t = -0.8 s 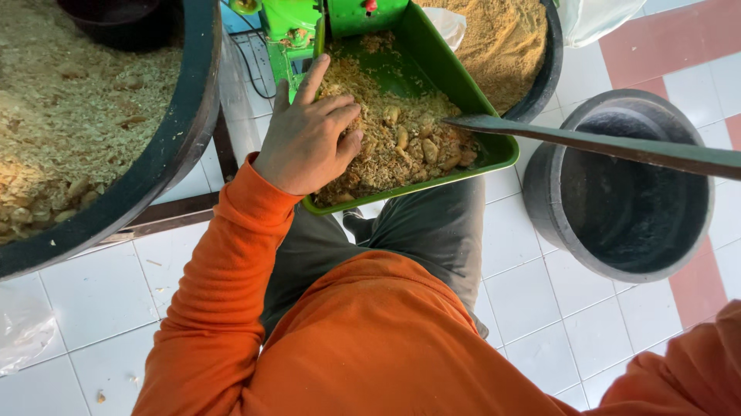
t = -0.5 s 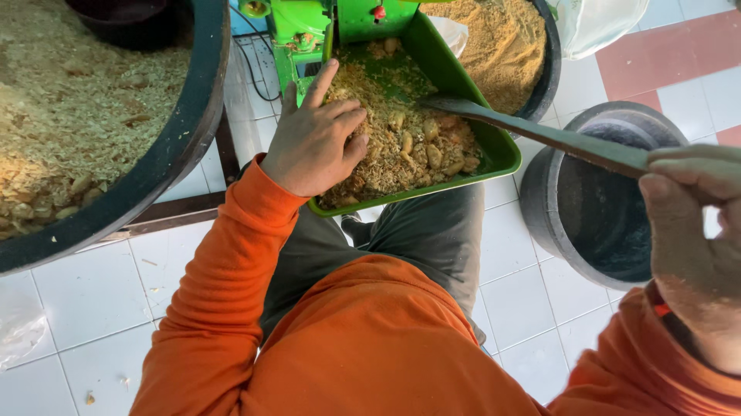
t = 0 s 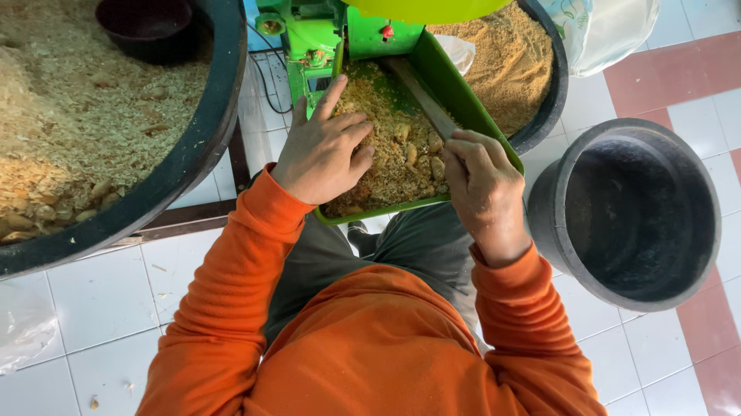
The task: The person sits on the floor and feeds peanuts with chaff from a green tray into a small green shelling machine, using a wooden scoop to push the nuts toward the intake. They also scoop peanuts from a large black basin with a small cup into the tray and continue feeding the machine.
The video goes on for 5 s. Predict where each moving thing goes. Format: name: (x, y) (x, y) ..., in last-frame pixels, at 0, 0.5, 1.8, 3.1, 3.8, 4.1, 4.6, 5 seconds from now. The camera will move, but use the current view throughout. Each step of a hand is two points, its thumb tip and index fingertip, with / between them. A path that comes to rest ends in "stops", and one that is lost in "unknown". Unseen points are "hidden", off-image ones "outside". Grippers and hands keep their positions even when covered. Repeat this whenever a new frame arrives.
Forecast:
long wooden spatula: (426, 103) (423, 110) (499, 138) (491, 120) (432, 100) (488, 128) (423, 128) (435, 105)
right hand: (450, 150)/(457, 145) (466, 159)/(472, 151) (573, 200)/(580, 188) (575, 186)/(579, 171) (460, 140)/(459, 124) (566, 206)/(567, 183) (472, 182)/(471, 169) (479, 159)/(480, 143)

